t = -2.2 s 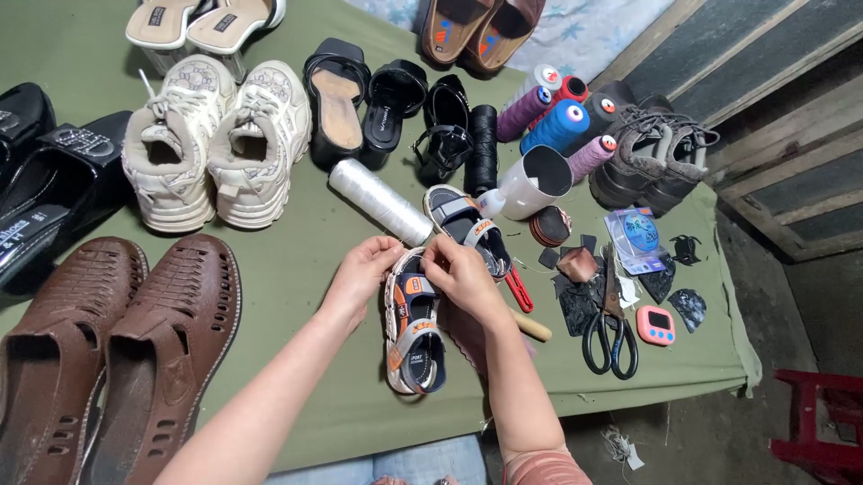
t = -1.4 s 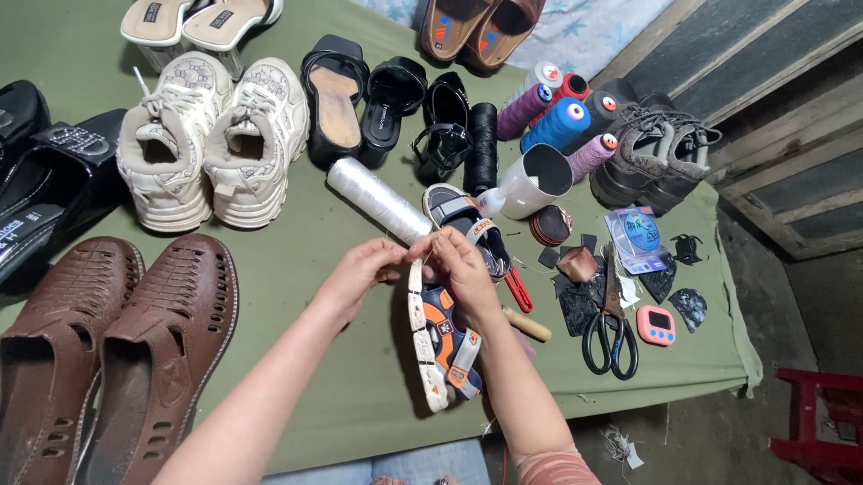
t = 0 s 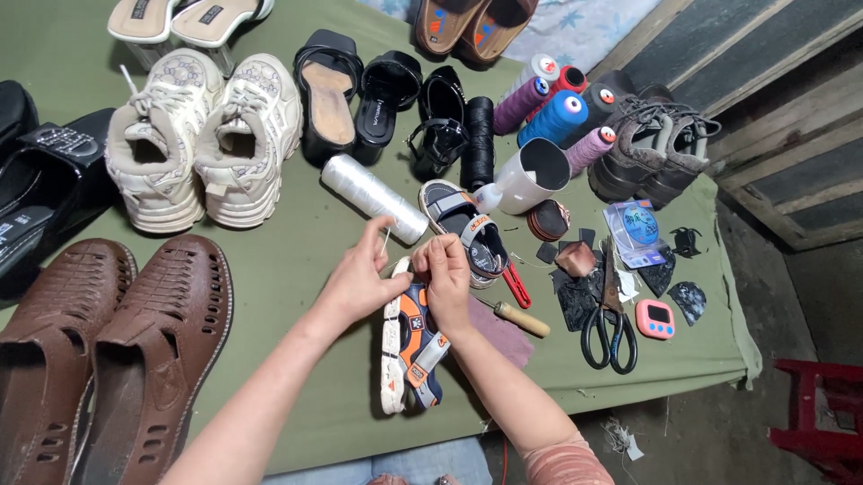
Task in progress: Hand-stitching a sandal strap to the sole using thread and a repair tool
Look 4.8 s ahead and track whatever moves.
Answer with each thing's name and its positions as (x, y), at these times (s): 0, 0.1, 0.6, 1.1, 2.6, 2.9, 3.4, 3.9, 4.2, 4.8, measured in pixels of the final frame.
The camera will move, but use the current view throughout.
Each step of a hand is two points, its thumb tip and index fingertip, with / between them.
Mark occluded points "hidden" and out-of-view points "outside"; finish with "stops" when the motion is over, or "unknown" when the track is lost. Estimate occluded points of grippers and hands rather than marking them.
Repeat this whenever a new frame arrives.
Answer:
grey and orange child's sandal: (410, 339) (405, 337) (391, 329) (392, 331) (397, 334) stops
wooden-handled stitching awl: (518, 317) (518, 317) (518, 317) (518, 317) (453, 305) (453, 303) (451, 300) (447, 294) (445, 295) (445, 303)
strand of white stitching thread: (388, 240) (395, 263) (407, 255) (384, 252) (389, 245) (387, 244) (390, 249) (389, 249) (408, 264) (399, 254)
left hand: (408, 284)/(391, 224) (406, 279)/(392, 243) (402, 266)/(400, 266) (357, 229)/(327, 178) (413, 289)/(400, 273) (418, 293)/(402, 277) (416, 293)/(401, 277) (412, 277)/(403, 277) (399, 264)/(398, 261) (395, 278)/(392, 274)
right hand: (437, 238)/(429, 255) (439, 238)/(431, 254) (436, 238)/(439, 256) (430, 255)/(437, 268) (456, 315)/(453, 294) (455, 315)/(453, 294) (450, 308)/(445, 289) (450, 306)/(441, 288) (451, 308)/(444, 291) (452, 317)/(453, 296)

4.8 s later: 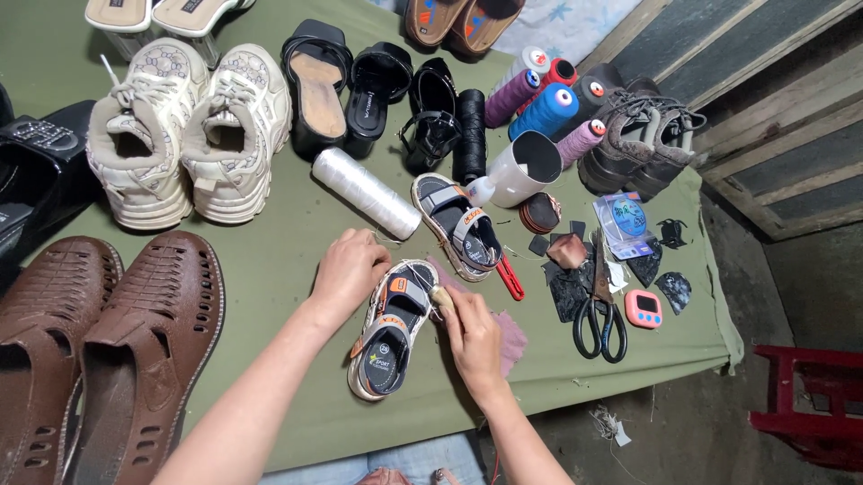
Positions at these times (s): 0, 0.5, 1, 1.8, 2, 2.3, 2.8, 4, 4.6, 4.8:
grey and orange child's sandal: (392, 330) (395, 333) (387, 336) (386, 347) (388, 348) (392, 347) (391, 347) (386, 350) (383, 362) (385, 362)
wooden-handled stitching awl: (440, 295) (444, 302) (446, 307) (452, 326) (453, 323) (454, 319) (446, 315) (445, 325) (447, 332) (450, 333)
strand of white stitching thread: (391, 248) (385, 246) (385, 246) (409, 277) (412, 276) (411, 280) (412, 279) (397, 248) (400, 256) (400, 256)
left hand: (388, 271)/(384, 267) (411, 273)/(411, 279) (401, 267)/(388, 287) (401, 287)/(402, 278) (401, 286)/(400, 276) (410, 290)/(403, 280) (410, 289)/(404, 271) (401, 271)/(405, 262) (411, 303)/(405, 314) (418, 299)/(434, 305)
right hand: (446, 309)/(446, 289) (443, 315)/(452, 302) (451, 320)/(451, 298) (452, 340)/(455, 321) (454, 335)/(451, 316) (454, 326)/(453, 326) (447, 323)/(441, 308) (445, 333)/(443, 312) stops

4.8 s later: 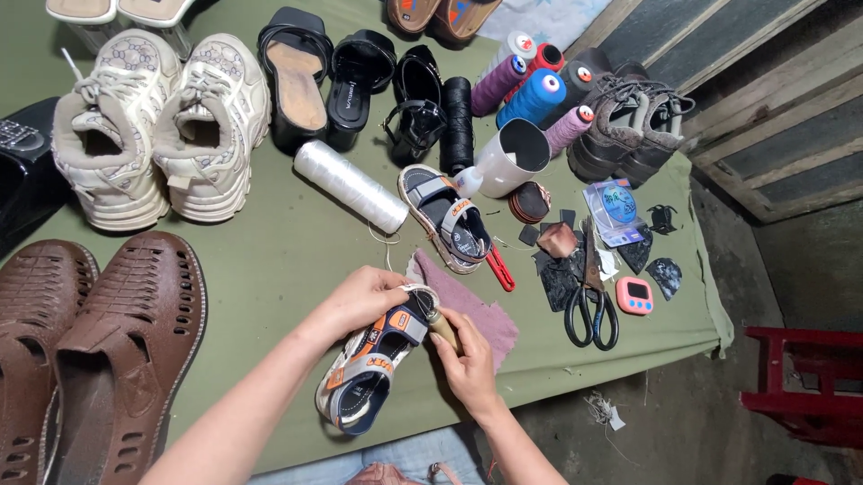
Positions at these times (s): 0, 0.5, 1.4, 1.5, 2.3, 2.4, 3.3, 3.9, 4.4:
grey and orange child's sandal: (374, 360) (375, 364) (376, 356) (374, 355) (376, 350) (376, 348) (402, 319) stops
wooden-handled stitching awl: (441, 327) (447, 323) (451, 322) (451, 324) (449, 332) (446, 330) (515, 301) (528, 290) (528, 290)
strand of white stitching thread: (387, 252) (387, 252) (416, 289) (415, 289) (412, 277) (410, 278) (394, 249) (392, 253) (400, 245)
left hand: (407, 294)/(424, 300) (407, 300)/(429, 308) (405, 295)/(424, 252) (404, 294)/(423, 253) (398, 289)/(411, 259) (397, 288)/(411, 259) (383, 266)/(393, 248) (381, 272)/(389, 240) (385, 255)/(384, 250)
right hand: (435, 334)/(437, 311) (449, 336)/(450, 311) (459, 334)/(459, 313) (460, 337)/(458, 314) (447, 342)/(445, 318) (446, 342)/(448, 316) (495, 300)/(513, 273) (402, 244)/(401, 244) (435, 221)/(429, 215)

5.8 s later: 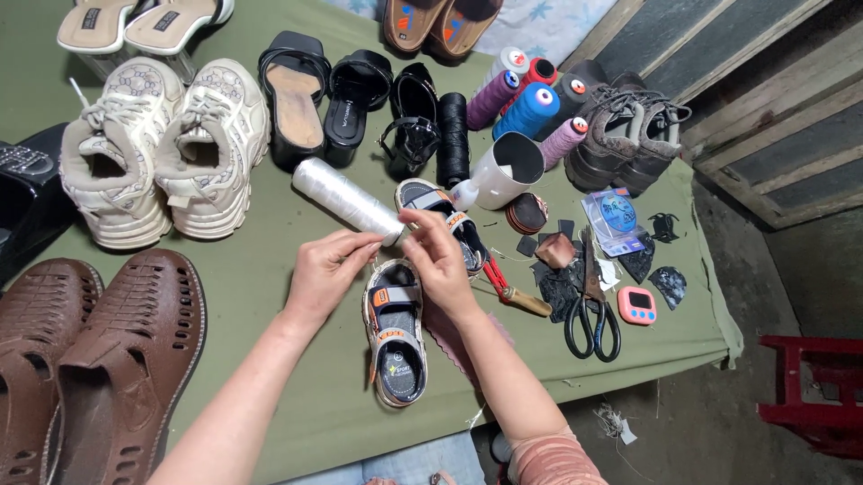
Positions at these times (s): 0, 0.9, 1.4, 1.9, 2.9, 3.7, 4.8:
grey and orange child's sandal: (395, 333) (395, 333) (416, 323) (408, 328) (383, 346) (364, 350) (369, 346)
wooden-handled stitching awl: (525, 302) (525, 302) (525, 302) (525, 302) (525, 302) (525, 302) (504, 308)
strand of white stitching thread: (392, 238) (399, 243) (418, 246) (402, 244) (354, 272) (358, 269) (361, 252)
left hand: (374, 247)/(384, 241) (371, 268)/(373, 265) (364, 247)/(379, 223) (380, 244)/(381, 257) (349, 210)/(346, 227) (356, 217)/(355, 234) (380, 297)/(368, 287)
right hand: (405, 240)/(402, 209) (407, 242)/(405, 247) (431, 244)/(430, 247) (413, 250)/(413, 255) (373, 300)/(389, 308) (369, 266)/(375, 276) (501, 313)/(494, 304)

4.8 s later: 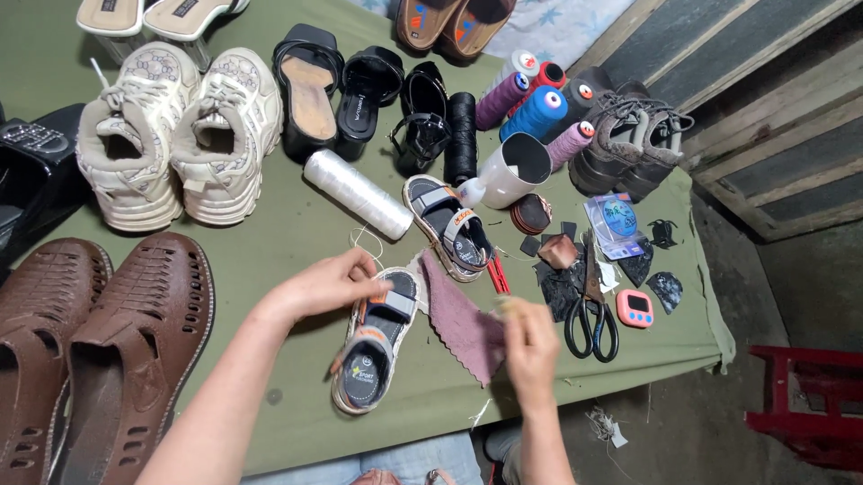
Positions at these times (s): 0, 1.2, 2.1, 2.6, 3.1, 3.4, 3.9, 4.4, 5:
wooden-handled stitching awl: (510, 306) (437, 310) (430, 301) (422, 298) (424, 309) (422, 305) (425, 302) (418, 299) (409, 301)
strand of white stitching thread: (368, 244) (368, 244) (368, 244) (382, 253) (395, 269) (394, 265) (404, 267) (404, 256) (393, 257)
left hand: (389, 291)/(375, 281) (399, 314)/(392, 286) (388, 304)/(389, 286) (371, 264)/(377, 248) (380, 272)/(378, 263) (388, 267)/(381, 271) (393, 257)/(394, 268) (401, 246)/(399, 250) (386, 241)/(384, 249)
right hand: (506, 311)/(500, 302) (446, 319)/(442, 301) (433, 312)/(433, 294) (425, 311)/(425, 291) (421, 322)/(429, 301) (424, 315)/(426, 295) (428, 314)/(425, 293) (410, 308)/(411, 281) (410, 306)/(401, 282)

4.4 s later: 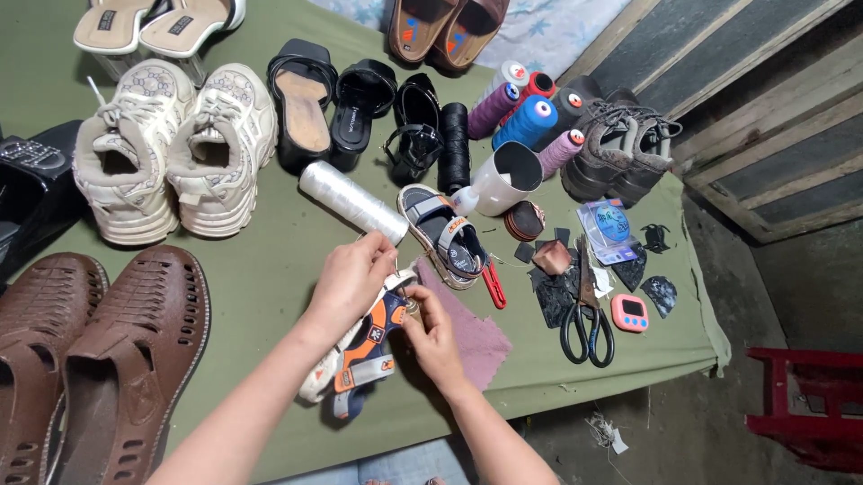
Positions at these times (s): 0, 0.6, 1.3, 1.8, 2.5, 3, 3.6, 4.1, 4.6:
wooden-handled stitching awl: (411, 307) (403, 309) (402, 316) (396, 318) (399, 323) (415, 333) (481, 309) (523, 291) (523, 291)
strand of white stitching thread: (396, 264) (387, 265) (387, 266) (380, 264) (354, 249) (364, 263) (356, 246) (359, 246) (394, 282)
left hand: (394, 254)/(392, 259) (379, 250)/(377, 258) (378, 250)/(377, 258) (368, 247)/(368, 252) (359, 254)/(346, 234) (358, 288)/(361, 281) (367, 289)/(374, 279) (386, 284)/(381, 287) (385, 269)/(389, 275)
right hand: (404, 316)/(405, 290) (405, 314)/(395, 290) (399, 325)/(400, 292) (397, 332)/(396, 300) (398, 337)/(391, 301) (419, 334)/(402, 314) (463, 308)/(459, 281) (418, 303)/(424, 281) (401, 287)/(406, 288)

